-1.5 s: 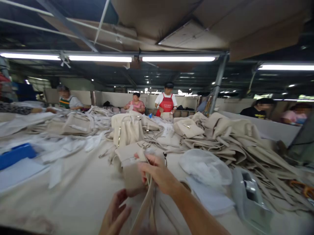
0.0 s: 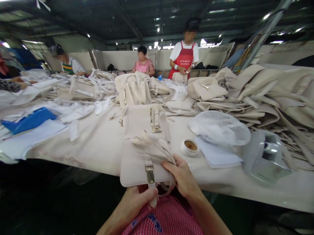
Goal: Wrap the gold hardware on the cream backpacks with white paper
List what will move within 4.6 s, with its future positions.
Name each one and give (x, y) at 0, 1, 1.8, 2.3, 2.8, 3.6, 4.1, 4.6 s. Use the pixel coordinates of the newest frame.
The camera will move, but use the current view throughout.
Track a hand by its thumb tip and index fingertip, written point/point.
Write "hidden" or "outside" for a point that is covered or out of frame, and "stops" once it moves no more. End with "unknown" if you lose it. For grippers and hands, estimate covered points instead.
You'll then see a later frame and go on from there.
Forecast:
left hand: (159, 189)/(158, 199) (160, 184)/(160, 201) (159, 184)/(157, 205) (174, 183)/(171, 198) (178, 183)/(179, 191) (177, 182)/(173, 195) (177, 186)/(171, 194) unknown
right hand: (161, 161)/(161, 157) (164, 182)/(156, 176) (147, 176)/(149, 179) (169, 182)/(161, 174) (179, 175)/(173, 176) (209, 181)/(204, 188) (240, 193)/(254, 194) (269, 197)/(274, 193)

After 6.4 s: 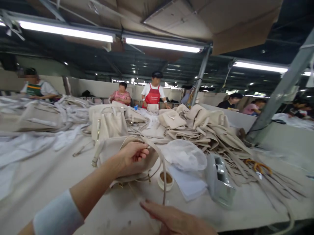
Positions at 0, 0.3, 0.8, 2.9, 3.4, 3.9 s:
cream backpack with gold buckle: (125, 161) (123, 154) (122, 156) (132, 175) (139, 172) (140, 168)
left hand: (148, 144)/(145, 147) (135, 128)/(135, 129) (128, 89)/(128, 87) (94, 149)/(97, 161) (171, 152)/(174, 151) (156, 148)/(165, 153)
right hand: (145, 230)/(138, 194) (133, 197)/(128, 198) (133, 166)/(126, 156) (125, 155)/(119, 148) (124, 130)/(119, 127) (131, 196)/(134, 199)

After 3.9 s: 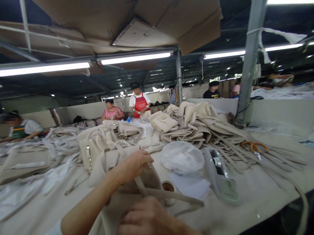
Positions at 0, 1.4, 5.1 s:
left hand: (145, 163)/(155, 166) (148, 158)/(147, 165) unknown
right hand: (118, 232)/(124, 234) (157, 152)/(152, 156) (231, 146)/(233, 148)

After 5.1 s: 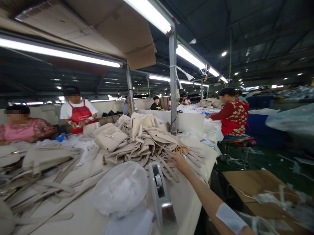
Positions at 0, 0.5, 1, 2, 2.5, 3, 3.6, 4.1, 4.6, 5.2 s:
right hand: (169, 158)/(170, 159) (175, 148)/(170, 159) unknown

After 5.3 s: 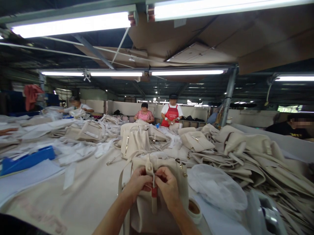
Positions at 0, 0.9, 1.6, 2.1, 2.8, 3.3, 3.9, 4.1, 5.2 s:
cream backpack with gold buckle: (155, 198) (157, 194) (155, 189) (163, 188) (157, 188) (155, 192) (152, 196) stops
white paper sheet: hidden hidden (233, 216) (233, 216) (220, 216) (183, 181) (160, 194) (156, 191) (150, 190)
left hand: (152, 181)/(153, 176) (149, 176)/(150, 171) (154, 164)/(152, 167) (156, 161)/(154, 161) (153, 167)/(150, 164) (157, 168)/(157, 169) (154, 182)/(154, 171) (151, 181)/(150, 176) (149, 177)/(141, 177)
right hand: (154, 177)/(157, 177) (153, 177)/(158, 180) (153, 201)/(154, 199) (191, 206)/(190, 202) (219, 221)/(214, 219) (183, 197)/(175, 188) (164, 171)/(163, 173) (159, 173)/(159, 173) (153, 168)/(152, 171)

